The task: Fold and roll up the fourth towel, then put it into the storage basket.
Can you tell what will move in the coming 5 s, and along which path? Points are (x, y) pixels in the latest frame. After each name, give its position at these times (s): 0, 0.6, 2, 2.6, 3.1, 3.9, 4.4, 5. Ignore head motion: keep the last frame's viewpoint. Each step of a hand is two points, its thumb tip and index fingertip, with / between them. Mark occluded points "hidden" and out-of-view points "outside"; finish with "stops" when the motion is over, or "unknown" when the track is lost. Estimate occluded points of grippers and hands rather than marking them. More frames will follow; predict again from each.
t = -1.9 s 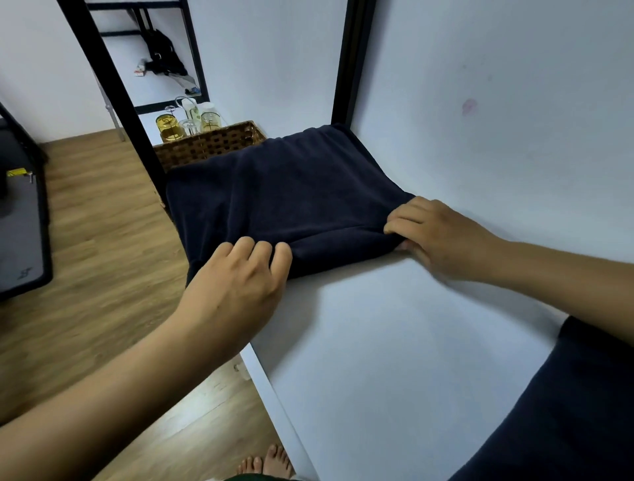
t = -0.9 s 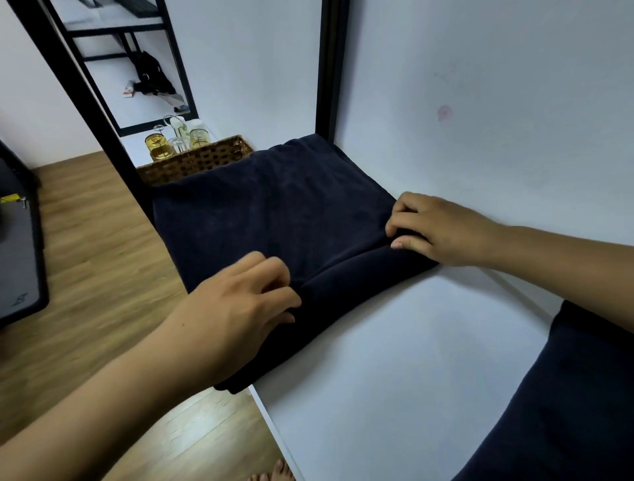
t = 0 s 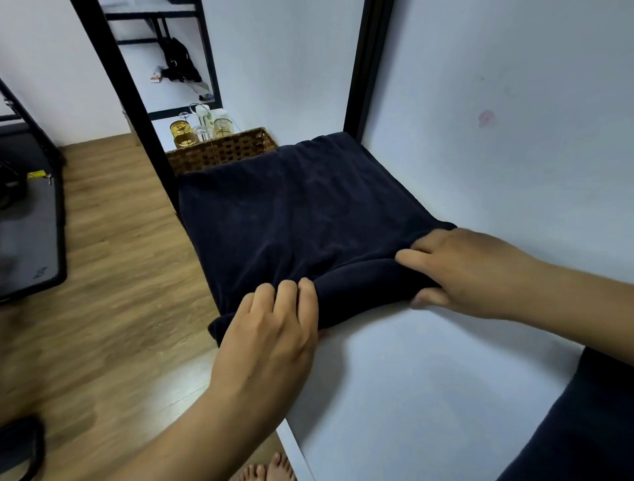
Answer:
navy towel: (312, 236) (305, 233) (307, 233) (316, 243) (318, 236) (322, 252) (310, 247) (340, 259)
left hand: (289, 332)/(285, 292) (318, 287)/(291, 308) (348, 293)/(321, 278) (356, 337)/(304, 287) (352, 319)/(300, 280) (357, 348)/(326, 299) (362, 334)/(323, 276) (354, 325)/(316, 273)
right hand: (411, 302)/(410, 266) (414, 261)/(391, 258) (418, 283)/(395, 261) (403, 249)/(400, 239) (408, 282)/(373, 244) (432, 313)/(378, 264) (407, 316)/(356, 260) (408, 300)/(372, 252)

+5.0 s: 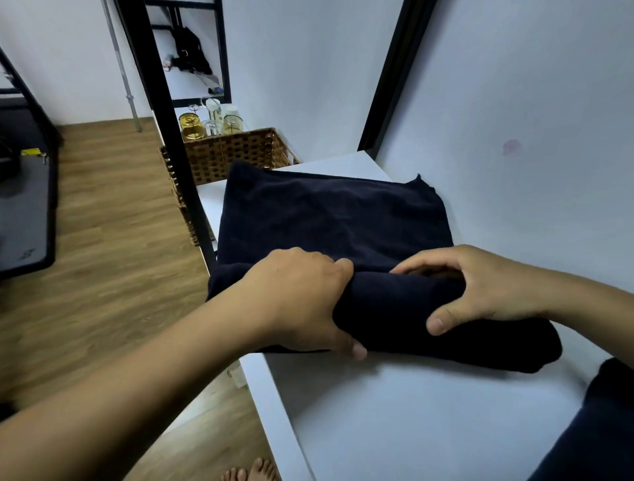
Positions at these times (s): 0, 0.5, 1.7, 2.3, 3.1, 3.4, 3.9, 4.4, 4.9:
navy towel: (362, 278) (356, 274) (377, 271) (373, 258) (363, 254) (367, 260) (326, 268) (319, 261) (345, 265)
left hand: (372, 346)/(335, 288) (347, 361)/(339, 266) (347, 314)/(344, 254) (349, 299)/(350, 225) (358, 261)/(340, 214) (356, 203)/(339, 213) (349, 192)/(355, 207) (373, 201)/(343, 222) (406, 215)/(379, 226)
right hand: (430, 326)/(392, 273) (416, 266)/(421, 282) (396, 309)/(378, 278) (382, 280)/(365, 250) (355, 260)/(362, 239) (351, 234)/(363, 244) (323, 217)/(337, 252) (274, 249)/(331, 240) (319, 255)/(349, 257)

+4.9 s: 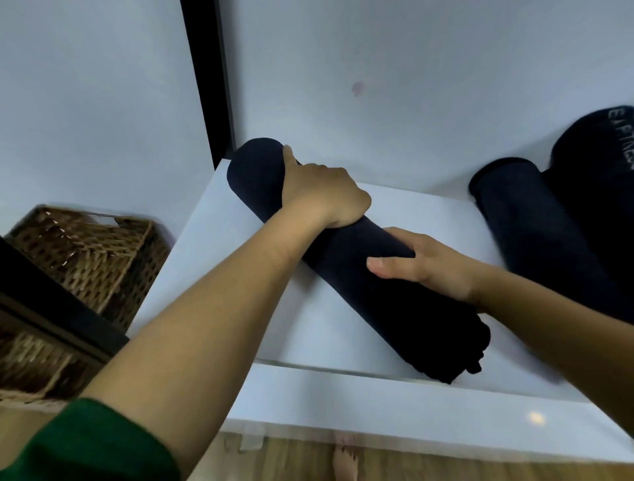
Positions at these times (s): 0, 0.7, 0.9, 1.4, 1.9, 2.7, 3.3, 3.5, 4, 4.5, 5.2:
navy towel: (355, 258) (350, 251) (348, 257) (342, 277) (334, 348) outside outside outside (61, 302) (92, 301) (89, 307)
left hand: (348, 186)/(333, 210) (332, 181)/(322, 161) (334, 197)/(288, 172) (333, 228)/(311, 230) (316, 364)/(350, 353) unknown
right hand: (359, 267)/(359, 249) (355, 303)/(368, 213) (345, 308)/(366, 219) (330, 310)/(348, 261) outside/(319, 415) outside outside outside outside (5, 301)/(55, 294) (61, 258)/(76, 244)

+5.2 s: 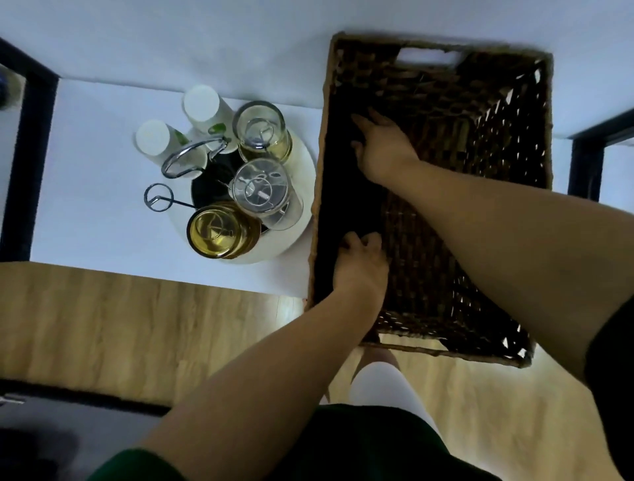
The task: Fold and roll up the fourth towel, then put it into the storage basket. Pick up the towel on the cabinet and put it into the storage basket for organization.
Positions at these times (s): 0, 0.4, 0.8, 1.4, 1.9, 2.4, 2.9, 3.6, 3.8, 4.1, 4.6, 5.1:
rolled navy towel: hidden hidden hidden hidden hidden hidden hidden outside outside outside (554, 378) (450, 225)
left hand: (362, 277)/(366, 248) (388, 253)/(385, 196) (556, 294)/(568, 200) outside unknown
right hand: (355, 141)/(355, 113) (421, 139)/(435, 84) (601, 298)/outside outside unknown

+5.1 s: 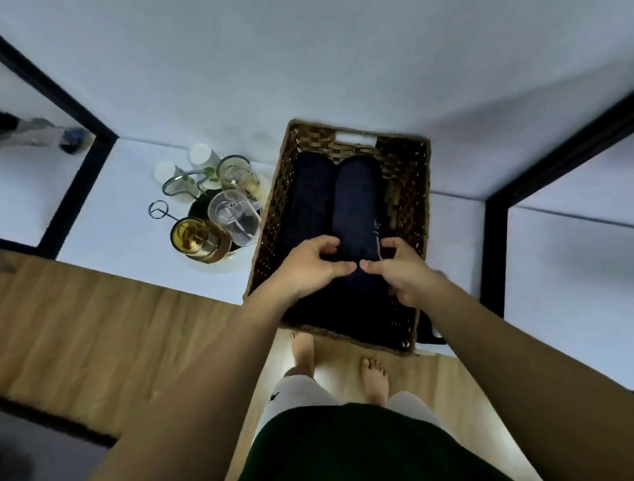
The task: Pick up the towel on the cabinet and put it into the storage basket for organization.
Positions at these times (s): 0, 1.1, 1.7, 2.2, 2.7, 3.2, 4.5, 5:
rolled navy towel: (357, 243) (344, 234) (345, 225) (344, 224) (355, 235) stops
left hand: (354, 262)/(338, 239) (318, 265)/(329, 225) (313, 263)/(322, 224) (295, 271)/(303, 230) (357, 291)/(365, 241) outside unknown
right hand: (358, 263)/(376, 242) (346, 266)/(352, 259) (337, 235)/(352, 212) (330, 286)/(335, 241) (380, 297)/(392, 248) outside unknown

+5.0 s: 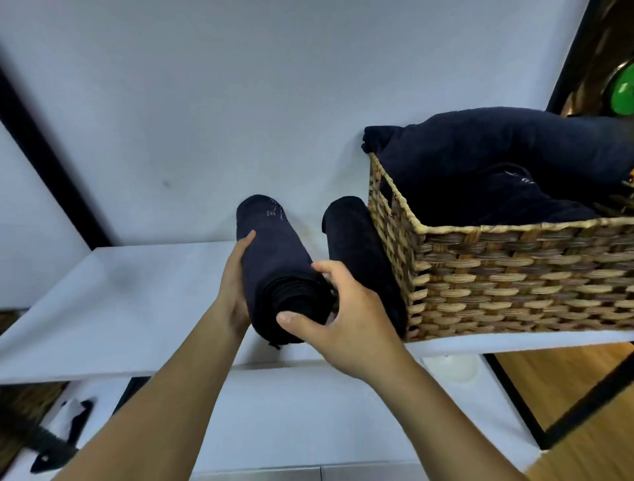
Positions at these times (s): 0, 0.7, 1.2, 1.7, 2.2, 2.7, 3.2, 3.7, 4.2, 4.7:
rolled navy towel with white lettering: (277, 266) (224, 312) (142, 333) (23, 431) outside outside outside outside outside outside
rolled navy towel: (362, 258) (296, 295) (243, 310) (159, 356) outside outside outside outside outside outside
left hand: (257, 234)/(287, 250) (239, 274)/(234, 278) (168, 292)/(189, 304) (43, 379)/(88, 345) outside outside outside outside outside outside
right hand: (283, 303)/(308, 261) (264, 285)/(308, 274) (229, 281)/(231, 297) (154, 325)/(143, 335) outside outside outside outside outside outside

